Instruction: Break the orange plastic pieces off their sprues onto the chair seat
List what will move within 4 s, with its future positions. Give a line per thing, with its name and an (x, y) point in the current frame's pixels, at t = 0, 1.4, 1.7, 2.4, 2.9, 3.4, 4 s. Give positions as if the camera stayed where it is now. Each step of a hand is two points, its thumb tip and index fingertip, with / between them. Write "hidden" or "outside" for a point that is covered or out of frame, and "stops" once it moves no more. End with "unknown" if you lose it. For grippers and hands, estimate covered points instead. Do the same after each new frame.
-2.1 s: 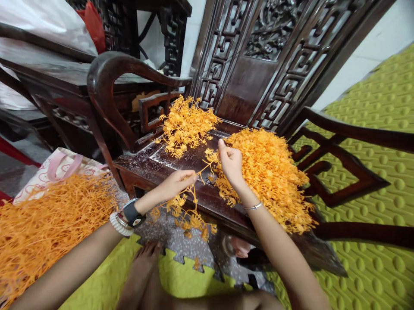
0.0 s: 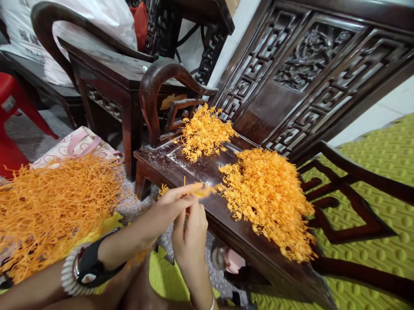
orange plastic branched sprue: (191, 193) (192, 204) (200, 213) (213, 246) (209, 200) (193, 175) (191, 181)
left hand: (199, 192)/(205, 186) (186, 202)/(192, 197) (189, 210)/(195, 206) (215, 224)/(224, 216) (217, 193)/(216, 190) (214, 156)/(211, 164) (205, 159)/(202, 166)
right hand: (185, 206)/(176, 204) (214, 281)/(219, 259) (236, 253)/(217, 231) unknown

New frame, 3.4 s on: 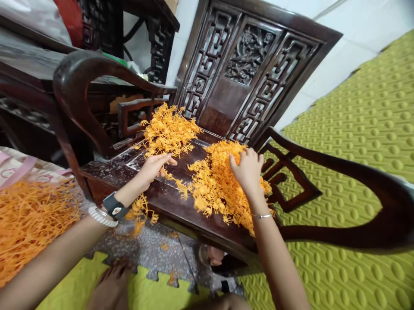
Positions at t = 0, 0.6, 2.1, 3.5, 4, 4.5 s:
orange plastic branched sprue: (155, 179) (154, 185) (148, 189) (120, 183) (119, 180) (118, 180)
left hand: (174, 155)/(175, 163) (165, 159)/(165, 167) (163, 158)/(166, 167) (155, 157)/(155, 165) stops
right hand: (230, 156)/(236, 155) (192, 166)/(195, 165) (214, 172)/(220, 164) (203, 191)/(203, 183) (163, 192)/(160, 178) (181, 176)/(161, 175)

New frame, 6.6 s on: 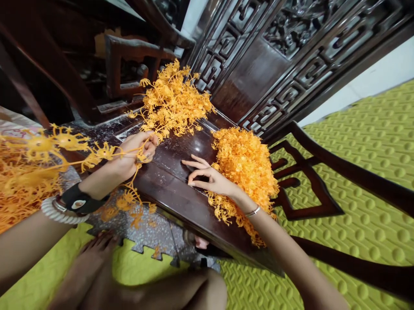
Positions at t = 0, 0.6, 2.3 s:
orange plastic branched sprue: (94, 155) (111, 164) (150, 151)
left hand: (159, 135)/(155, 144) (161, 134)/(159, 147) (159, 143)/(157, 145)
right hand: (190, 184)/(189, 185) (206, 174)/(205, 178) (209, 200)/(204, 187)

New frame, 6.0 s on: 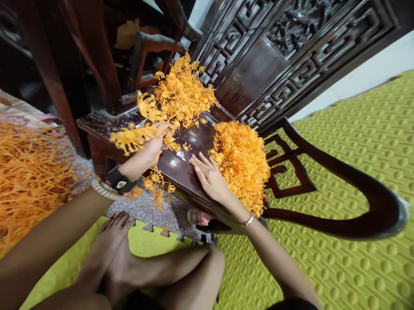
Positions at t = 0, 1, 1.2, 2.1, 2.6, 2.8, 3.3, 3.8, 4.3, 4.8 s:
orange plastic branched sprue: (148, 133) (139, 132) (138, 135) (189, 150) (171, 139) (175, 147) (181, 168) (176, 148) (179, 143) (182, 144)
left hand: (171, 126)/(173, 131) (170, 122)/(172, 129) (170, 123)/(172, 129) (188, 136)/(171, 123) (187, 137)/(180, 123) (193, 143)/(187, 140) (193, 161)/(184, 166) (184, 136)/(173, 138) (184, 135)/(181, 143) (192, 137)/(177, 146)
right hand: (195, 168)/(189, 159) (180, 140)/(184, 146) (175, 146)/(181, 141) (260, 144)/(269, 143) (185, 154)/(182, 131) (188, 171)/(183, 156) (178, 205)/(175, 194) (206, 143)/(203, 145) (195, 137)/(190, 131) (197, 135)/(192, 130)

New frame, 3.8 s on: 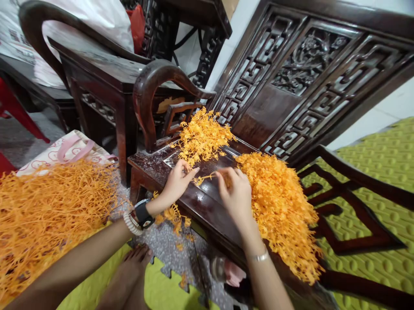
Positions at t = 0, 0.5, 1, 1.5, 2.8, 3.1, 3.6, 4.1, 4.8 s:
orange plastic branched sprue: (191, 179) (194, 175) (196, 175) (198, 176) (193, 173) (193, 165) (197, 169) (197, 174) (189, 172)
left hand: (197, 169)/(189, 171) (198, 168)/(195, 175) (204, 170)/(192, 177) (206, 174)/(189, 181) (202, 169)/(187, 178) (195, 162)/(182, 172) (193, 162)/(182, 173) (193, 163)/(183, 173) (188, 158)/(180, 170)
right hand: (216, 174)/(214, 177) (208, 170)/(204, 165) (210, 168)/(206, 164) (215, 165)/(209, 168) (214, 164)/(211, 163) (218, 163)/(216, 165) (244, 167)/(241, 165) (231, 174)/(226, 176) (195, 173)/(197, 166)

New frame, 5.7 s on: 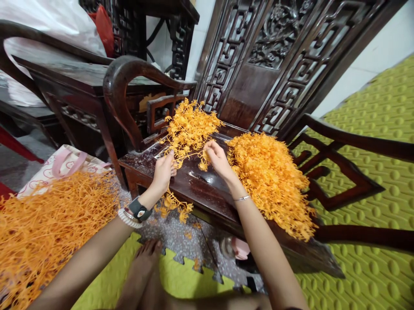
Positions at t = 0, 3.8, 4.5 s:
orange plastic branched sprue: (186, 157) hidden (176, 158)
right hand: (206, 145)/(206, 151) (151, 188)/(150, 174) (185, 158)/(188, 161)

